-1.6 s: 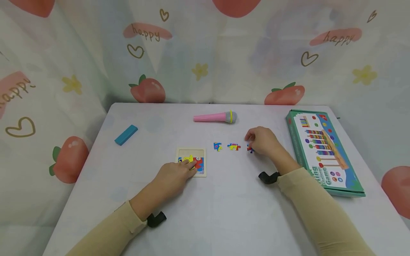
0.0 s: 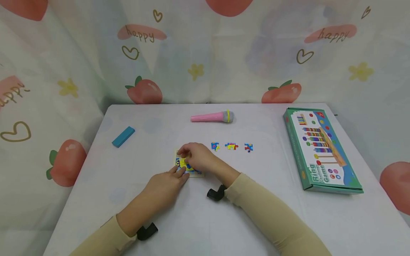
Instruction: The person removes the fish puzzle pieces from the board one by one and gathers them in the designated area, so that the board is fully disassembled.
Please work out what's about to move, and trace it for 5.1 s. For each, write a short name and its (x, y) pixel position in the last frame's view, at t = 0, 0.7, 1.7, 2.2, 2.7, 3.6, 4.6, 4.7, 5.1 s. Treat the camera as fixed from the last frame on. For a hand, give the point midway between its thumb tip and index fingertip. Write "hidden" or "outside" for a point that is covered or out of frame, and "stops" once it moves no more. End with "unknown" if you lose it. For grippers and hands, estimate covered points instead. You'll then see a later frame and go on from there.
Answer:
yellow fish-eye puzzle piece: (181, 161) (180, 162) (180, 162) (188, 155) (212, 155) (215, 158) stops
right hand: (189, 157) (189, 161) (189, 157) (196, 152) (221, 152) (224, 154) (202, 156) (197, 157) (195, 160)

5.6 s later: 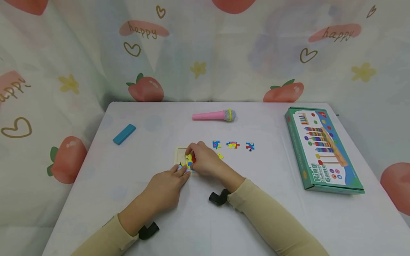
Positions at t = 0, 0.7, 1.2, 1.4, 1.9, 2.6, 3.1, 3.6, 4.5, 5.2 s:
yellow fish-body center puzzle piece: (189, 160) (190, 158) (211, 153) (221, 152) (232, 156) stops
right hand: (196, 162) (197, 155) (219, 149) (229, 151) (240, 153) (242, 152) (219, 156) (202, 161) (203, 162) (203, 158)

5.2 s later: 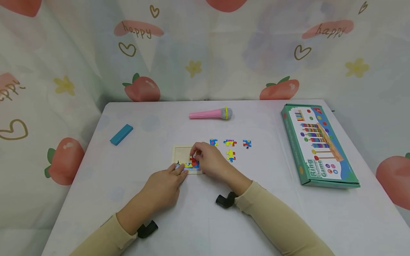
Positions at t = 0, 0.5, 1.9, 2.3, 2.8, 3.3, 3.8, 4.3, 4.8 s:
red fish-tail puzzle piece: (193, 161) (196, 160) (247, 156) stops
right hand: (201, 157) (202, 154) (255, 153) (254, 153) (256, 151) (247, 146) (215, 148) (192, 157) (186, 163)

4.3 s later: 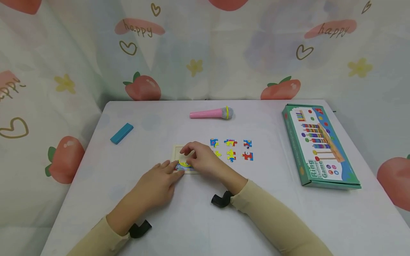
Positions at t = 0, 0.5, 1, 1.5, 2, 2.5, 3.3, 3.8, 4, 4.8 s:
light blue corner puzzle piece with yellow tip: (179, 167) (179, 167) (177, 167) (177, 167) (177, 167) (178, 165) (178, 164) (190, 161) (200, 159) (215, 169)
right hand: (192, 157) (186, 162) (186, 166) (186, 167) (186, 167) (186, 165) (186, 161) (198, 157) (208, 156) (223, 165)

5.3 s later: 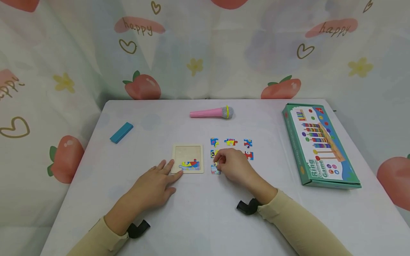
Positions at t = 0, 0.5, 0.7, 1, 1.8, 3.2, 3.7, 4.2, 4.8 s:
yellow and blue fish-belly puzzle piece: (186, 166) (186, 166) (186, 166) (186, 166) (185, 166) (184, 170) (202, 168) (228, 167) (231, 169)
right hand: (223, 165) (225, 159) (220, 154) (204, 155) (193, 166) (191, 166) (211, 165) (235, 163) (240, 166)

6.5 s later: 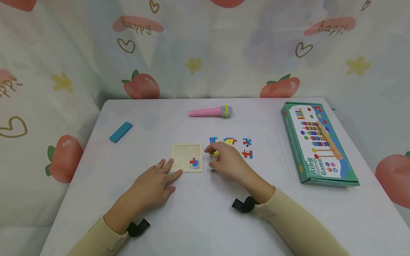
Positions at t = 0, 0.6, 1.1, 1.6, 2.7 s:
blue and red corner puzzle piece: (194, 164) (194, 163) (194, 162) (197, 163) (249, 169)
right hand: (215, 158) (199, 164) (199, 165) (205, 161) (255, 166)

